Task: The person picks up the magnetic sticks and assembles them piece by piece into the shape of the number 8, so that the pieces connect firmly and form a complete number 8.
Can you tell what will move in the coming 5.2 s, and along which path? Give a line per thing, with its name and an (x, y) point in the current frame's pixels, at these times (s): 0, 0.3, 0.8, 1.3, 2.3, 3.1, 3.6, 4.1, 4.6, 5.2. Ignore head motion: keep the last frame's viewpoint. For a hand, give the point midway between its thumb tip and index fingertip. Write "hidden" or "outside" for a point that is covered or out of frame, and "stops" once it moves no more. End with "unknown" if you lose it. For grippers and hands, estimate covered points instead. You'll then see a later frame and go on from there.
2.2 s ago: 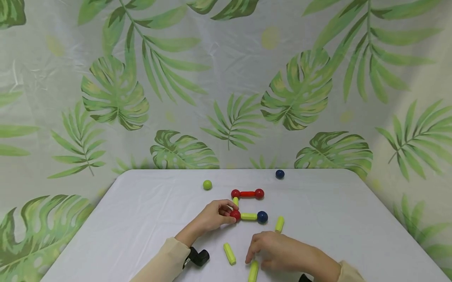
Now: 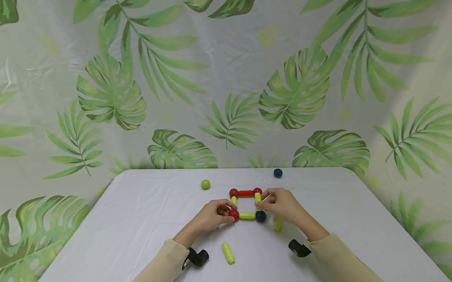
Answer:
dark blue magnetic ball: (261, 216) (261, 216) (261, 216) (261, 216) (261, 215) (263, 208) (263, 206) (262, 206) (262, 206) hidden
left hand: (238, 214) (238, 214) (238, 214) (238, 213) (239, 213) (242, 206) (242, 205) (238, 202) (235, 228) (234, 248)
right hand: (260, 203) (262, 201) (262, 203) (262, 204) (262, 204) (265, 198) (264, 196) (264, 194) (258, 194) (246, 201)

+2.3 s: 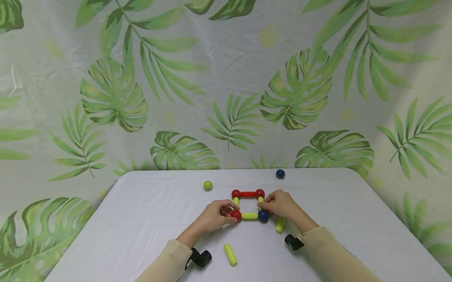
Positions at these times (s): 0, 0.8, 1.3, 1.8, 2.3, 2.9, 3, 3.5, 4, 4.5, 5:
dark blue magnetic ball: (263, 216) (265, 209) (265, 208) (264, 207) (264, 207) hidden hidden hidden hidden hidden hidden
lime magnetic stick: (230, 255) (230, 255) (230, 255) (230, 255) (230, 255) (230, 254) (231, 255) (232, 258) (230, 252) (231, 250) (236, 229)
left hand: (241, 215) (244, 208) (244, 206) (240, 203) (237, 229) (236, 250) (236, 251) (241, 254) (237, 251) (232, 254) (239, 228)
right hand: (264, 205) (267, 199) (266, 197) (266, 195) (260, 195) (248, 202) (247, 203) (243, 205) stops

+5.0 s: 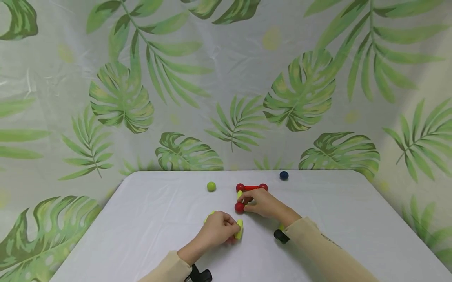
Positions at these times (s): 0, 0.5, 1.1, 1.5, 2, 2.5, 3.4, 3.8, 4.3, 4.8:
lime magnetic stick: (239, 230) (239, 220) stops
left hand: (241, 229) (243, 220) (243, 218) (243, 219) (242, 219) (242, 218) (220, 187) (213, 181) (214, 183) (215, 186)

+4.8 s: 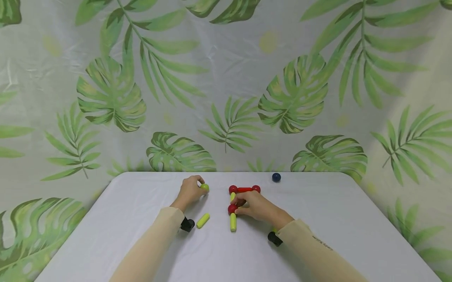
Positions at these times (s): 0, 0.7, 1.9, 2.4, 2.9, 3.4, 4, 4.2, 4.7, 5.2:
lime green magnetic ball: (204, 188) (215, 198) (231, 237) stops
left hand: (209, 187) (219, 199) (235, 237) (236, 236) stops
right hand: (236, 208) (236, 208) (236, 207) (236, 208) (236, 207) (241, 205) (272, 212) (277, 217) (278, 227) (274, 232)

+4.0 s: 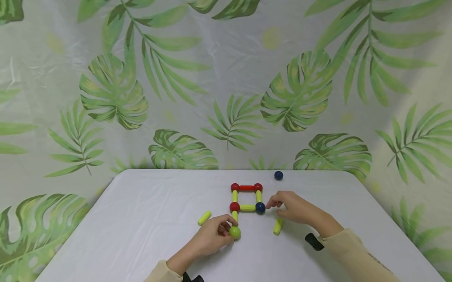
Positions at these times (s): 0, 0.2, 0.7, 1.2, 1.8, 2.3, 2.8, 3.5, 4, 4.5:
lime magnetic stick: (278, 226) (278, 226) (278, 227) (273, 230) (260, 235) (253, 236) (250, 236) stops
right hand: (273, 211) (279, 216) (280, 226) (276, 231) (264, 236) (256, 238) (254, 237) (254, 235) (256, 229) (272, 193)

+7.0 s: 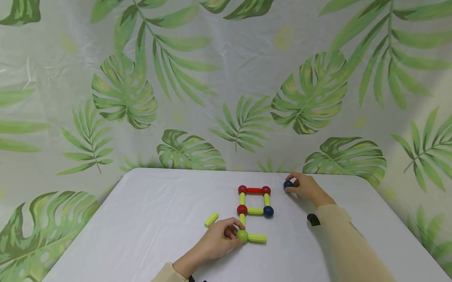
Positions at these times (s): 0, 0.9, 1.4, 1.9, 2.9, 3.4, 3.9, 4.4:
dark blue magnetic ball: (288, 186) (292, 202) (281, 224) (277, 236) (273, 241) stops
right hand: (289, 185) (292, 201) (282, 222) (277, 235) (273, 239) (269, 232) (257, 216) (238, 207)

